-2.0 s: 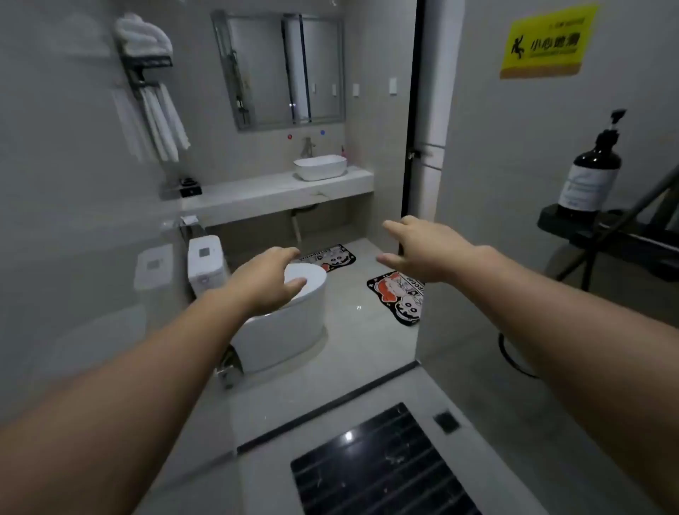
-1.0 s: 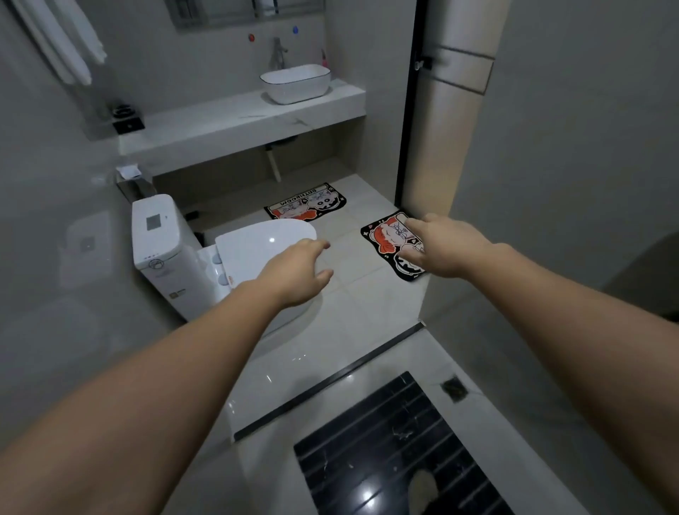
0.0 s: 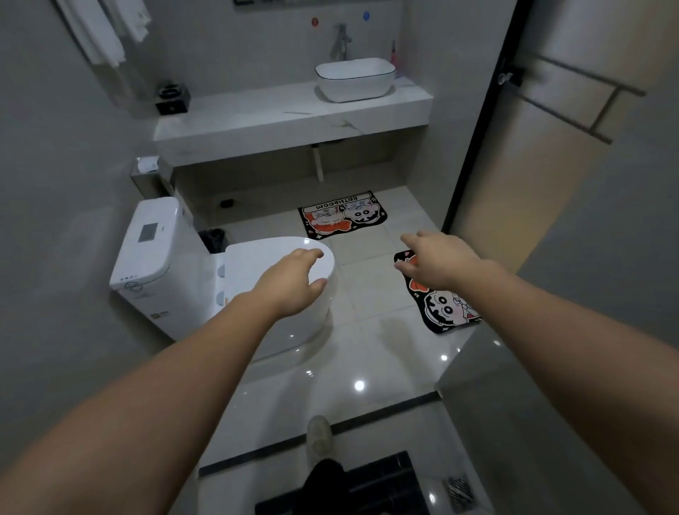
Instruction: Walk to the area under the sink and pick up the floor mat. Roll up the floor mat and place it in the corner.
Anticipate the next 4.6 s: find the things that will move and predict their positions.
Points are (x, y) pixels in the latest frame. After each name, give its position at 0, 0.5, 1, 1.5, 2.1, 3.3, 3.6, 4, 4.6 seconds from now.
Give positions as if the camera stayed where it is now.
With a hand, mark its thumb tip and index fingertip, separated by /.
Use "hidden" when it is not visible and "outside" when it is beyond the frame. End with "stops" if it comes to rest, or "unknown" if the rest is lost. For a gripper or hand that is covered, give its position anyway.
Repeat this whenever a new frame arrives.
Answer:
left hand: (324, 276)/(320, 247) (333, 200)/(333, 177) (334, 169)/(335, 152) (355, 137)/(353, 126) (340, 119)/(336, 110) (330, 104)/(328, 100) (319, 112)/(318, 109) (318, 130)/(320, 130) (335, 183)/(335, 178)
right hand: (396, 258)/(406, 238) (393, 187)/(401, 172) (388, 158)/(397, 147) (396, 122)/(398, 113) (374, 105)/(375, 98) (357, 98)/(358, 100) (347, 107)/(351, 111) (345, 126)/(348, 129) (357, 183)/(359, 184)

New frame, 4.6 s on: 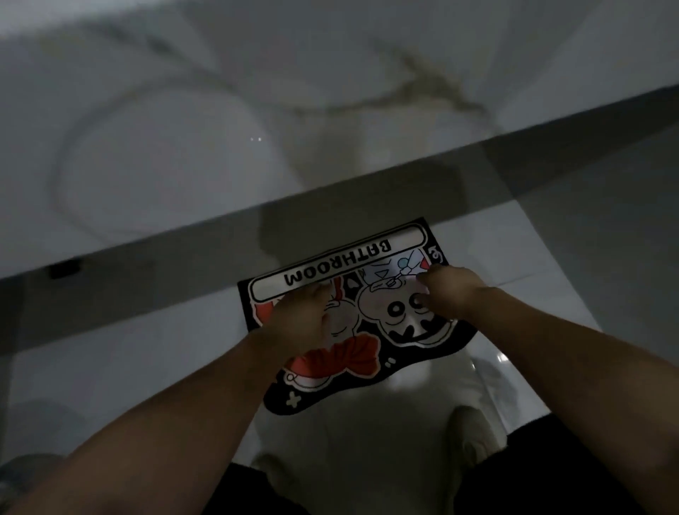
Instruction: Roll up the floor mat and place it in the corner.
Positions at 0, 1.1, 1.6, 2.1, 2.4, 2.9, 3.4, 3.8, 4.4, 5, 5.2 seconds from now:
black cartoon bathroom mat: (354, 313) (354, 313) (354, 313) (361, 316) (367, 315) (340, 309) (338, 304) stops
left hand: (330, 311)/(331, 278) (360, 308)/(374, 282) (360, 294)/(373, 269) (368, 271)/(370, 236) (344, 248)/(347, 241) (310, 267)/(323, 262) (322, 263)/(333, 242) (313, 253)/(323, 242) (310, 257)/(327, 238) (304, 253)/(318, 244) (320, 258)/(322, 246)
right hand: (414, 292)/(418, 279) (445, 302)/(458, 285) (436, 296)/(440, 287) (402, 265)/(377, 235) (381, 270)/(365, 228) (389, 250)/(347, 230) (392, 262)/(354, 237) (388, 259)/(352, 241) (381, 267)/(354, 239) (397, 261)/(371, 247) (393, 261)/(368, 247)

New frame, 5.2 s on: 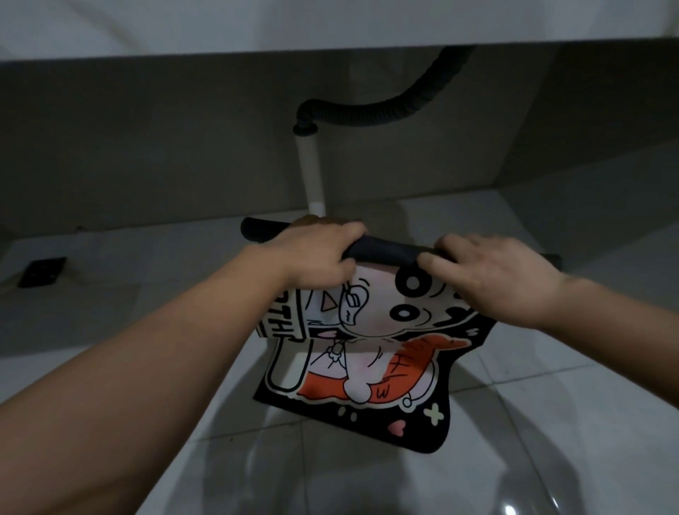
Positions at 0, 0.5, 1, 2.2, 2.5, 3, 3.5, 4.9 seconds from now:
black cartoon bathroom mat: (369, 332) (372, 329) (375, 329) (389, 336) (371, 322) (385, 326) (384, 321) (379, 300)
left hand: (355, 262)/(360, 248) (343, 258)/(363, 234) (352, 265)/(355, 255) (347, 277)/(359, 264) (363, 276)/(365, 256) (348, 285)/(362, 275) (358, 301)/(364, 279) (350, 292)/(359, 277)
right hand: (454, 280)/(424, 252) (452, 282)/(419, 255) (435, 283)/(434, 260) (430, 271)/(405, 260) (415, 287)/(410, 277) (388, 301)/(384, 270) (403, 283)/(397, 270) (402, 289)/(396, 266)

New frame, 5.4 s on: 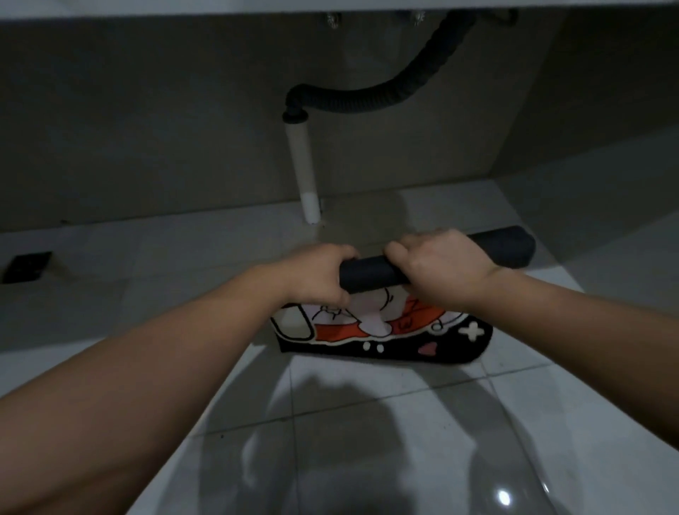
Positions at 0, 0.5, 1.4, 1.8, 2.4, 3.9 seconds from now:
black cartoon bathroom mat: (377, 297) (375, 295) (369, 289) (373, 285) (377, 278) (390, 282)
left hand: (347, 303)/(356, 275) (358, 298)/(356, 271) (342, 287)/(346, 269) (355, 304)/(352, 272) (358, 304)/(361, 267) (378, 295)/(377, 276)
right hand: (405, 271)/(398, 259) (401, 274)/(395, 261) (396, 288)/(390, 260) (398, 279)/(395, 259) (400, 284)/(392, 262) (433, 304)/(425, 278)

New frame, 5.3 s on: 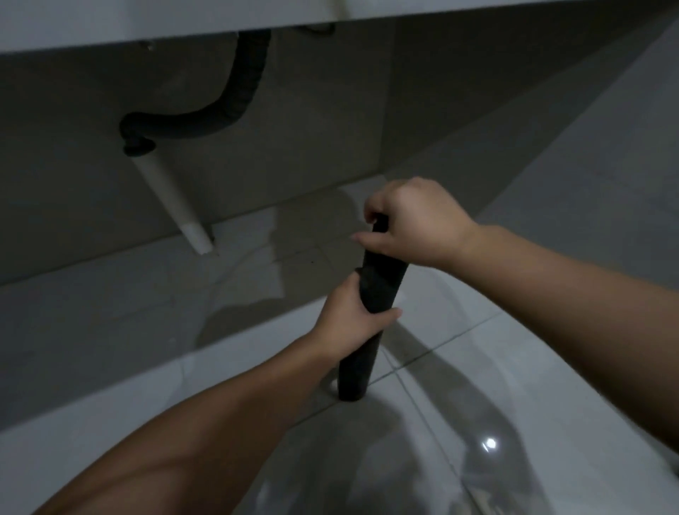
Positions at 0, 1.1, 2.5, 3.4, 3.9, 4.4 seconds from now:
black cartoon bathroom mat: (373, 301) (372, 306) (438, 217) (440, 231) (439, 232) (445, 230)
left hand: (404, 310)/(383, 281) (404, 302)/(390, 266) (464, 219)/(455, 235) (449, 248)/(430, 237) (442, 256)/(437, 255) (465, 271)/(466, 262)
right hand: (352, 229)/(367, 214) (384, 267)/(365, 221) (464, 239)/(468, 227) (474, 281)/(468, 260) (470, 290)/(461, 275) (494, 294)/(487, 274)

